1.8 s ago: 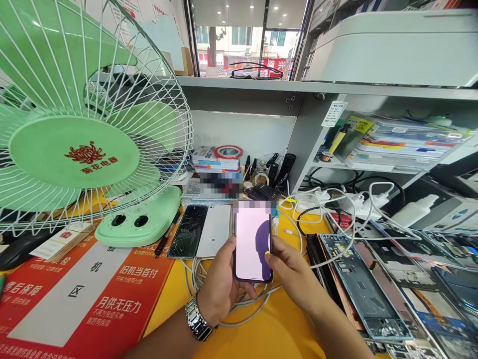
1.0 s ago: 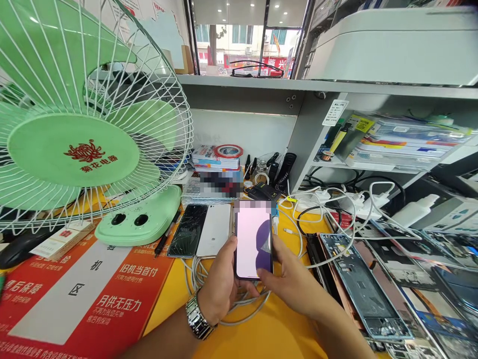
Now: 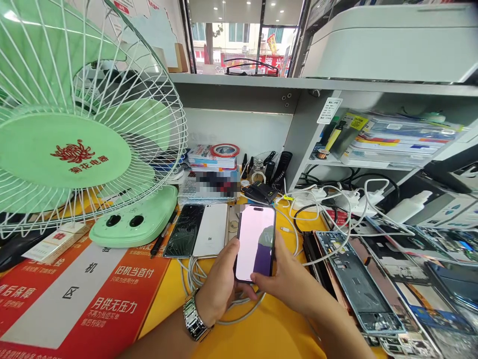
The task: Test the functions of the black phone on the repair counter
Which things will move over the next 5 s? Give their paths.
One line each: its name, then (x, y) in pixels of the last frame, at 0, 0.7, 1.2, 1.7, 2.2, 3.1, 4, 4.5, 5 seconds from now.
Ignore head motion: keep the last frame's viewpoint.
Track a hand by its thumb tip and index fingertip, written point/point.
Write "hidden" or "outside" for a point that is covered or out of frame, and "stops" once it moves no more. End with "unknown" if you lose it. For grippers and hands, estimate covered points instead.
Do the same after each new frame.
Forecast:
black smartphone with lit screen: (255, 244) (258, 248) (259, 251) (265, 254) (264, 253) (267, 256) (264, 251) (252, 240) (254, 238)
left hand: (240, 238)/(254, 242) (243, 240)/(256, 244) (244, 240)/(256, 246) (249, 247)/(260, 249) (249, 248)/(259, 245) (251, 251)/(262, 253) (247, 246)/(256, 253) (237, 236)/(253, 244) (237, 239)/(249, 245)
right hand: (257, 268)/(261, 226) (266, 265)/(262, 223) (273, 247)/(266, 247) (279, 232)/(278, 254) (273, 243)/(269, 233) (289, 229)/(279, 241) (265, 243)/(263, 237) (259, 273)/(260, 221) (246, 268)/(268, 217)

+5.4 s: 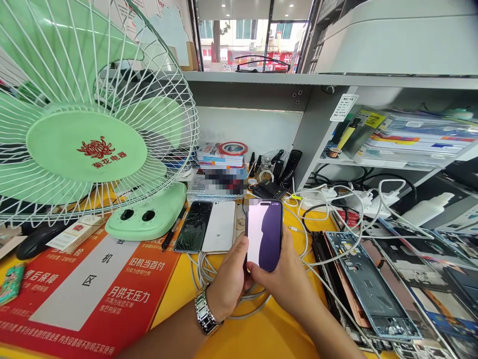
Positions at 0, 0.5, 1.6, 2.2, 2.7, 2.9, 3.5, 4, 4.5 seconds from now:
black smartphone with lit screen: (264, 236) (263, 237) (271, 244) (276, 248) (272, 246) (274, 249) (279, 256) (284, 259) (285, 260)
left hand: (248, 238)/(261, 242) (246, 235)/(259, 242) (253, 244)/(266, 245) (258, 248)/(269, 244) (255, 243)/(268, 242) (257, 244)/(269, 247) (262, 250)/(271, 252) (267, 255)/(274, 252) (267, 256)/(273, 254)
right hand: (255, 259)/(273, 221) (258, 263)/(272, 221) (261, 249)/(273, 235) (265, 246)/(279, 229) (268, 250)/(276, 225) (274, 244)/(279, 228) (276, 241)/(294, 221) stops

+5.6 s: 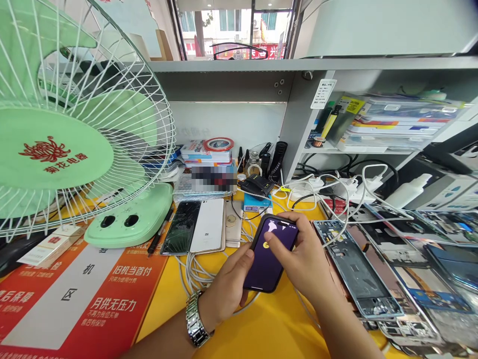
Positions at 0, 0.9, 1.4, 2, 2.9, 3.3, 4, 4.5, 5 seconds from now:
black smartphone with lit screen: (270, 253) (271, 256) (270, 257) (273, 258) (266, 252) (251, 235) stops
left hand: (254, 250)/(262, 250) (254, 249)/(264, 255) (253, 249)/(264, 254) (257, 254)/(265, 255) (246, 244)/(255, 251) (234, 230)/(247, 239) (233, 229)/(251, 236) (232, 229)/(248, 237) (238, 241)/(250, 231)
right hand: (270, 233)/(278, 218) (280, 226)/(275, 218) (281, 227)/(273, 215) (281, 225)/(277, 221) (267, 237)/(285, 200) (253, 263)/(270, 207) (264, 230)/(252, 234) (263, 230)/(251, 230) (265, 228)/(253, 228)

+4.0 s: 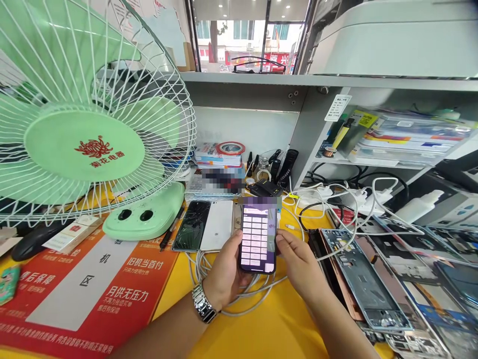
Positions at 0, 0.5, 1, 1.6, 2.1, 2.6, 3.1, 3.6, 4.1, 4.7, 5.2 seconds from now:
black smartphone with lit screen: (258, 236) (258, 236) (260, 238) (260, 239) (260, 239) (260, 239) (261, 244) stops
left hand: (244, 230)/(260, 238) (243, 230)/(258, 239) (249, 242)/(260, 233) (247, 232)/(259, 237) (245, 234)/(259, 240) (245, 234)/(258, 239) (247, 237)/(261, 243) stops
right hand: (274, 234)/(262, 236) (273, 234)/(260, 232) (276, 231)/(263, 231) (276, 232)/(262, 230) (276, 232)/(263, 233) (276, 232)/(262, 233) (278, 234)/(267, 237) (280, 235)/(267, 237) (279, 235)/(267, 237) (278, 236)/(268, 244) (281, 237)/(267, 243)

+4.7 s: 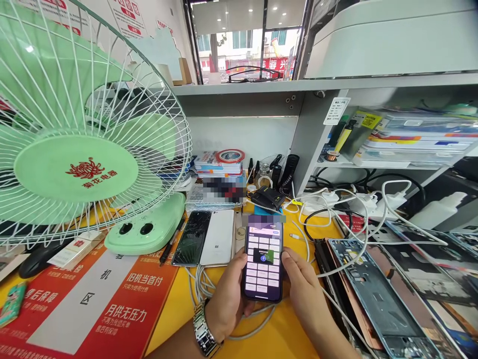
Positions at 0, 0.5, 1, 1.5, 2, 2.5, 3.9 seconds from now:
black smartphone with lit screen: (263, 258) (265, 260) (258, 266) (258, 268) (257, 267) (258, 264) (263, 259)
left hand: (248, 251)/(263, 255) (248, 253)/(264, 257) (244, 242)/(278, 258) (243, 244)/(280, 264) (242, 243)/(280, 263) (243, 242)/(278, 257) (248, 250)/(269, 249)
right hand: (279, 250)/(270, 259) (282, 251)/(269, 257) (273, 255)/(260, 263) (273, 258)/(262, 268) (272, 258)/(263, 271) (274, 256)/(262, 263) (271, 263)/(263, 253)

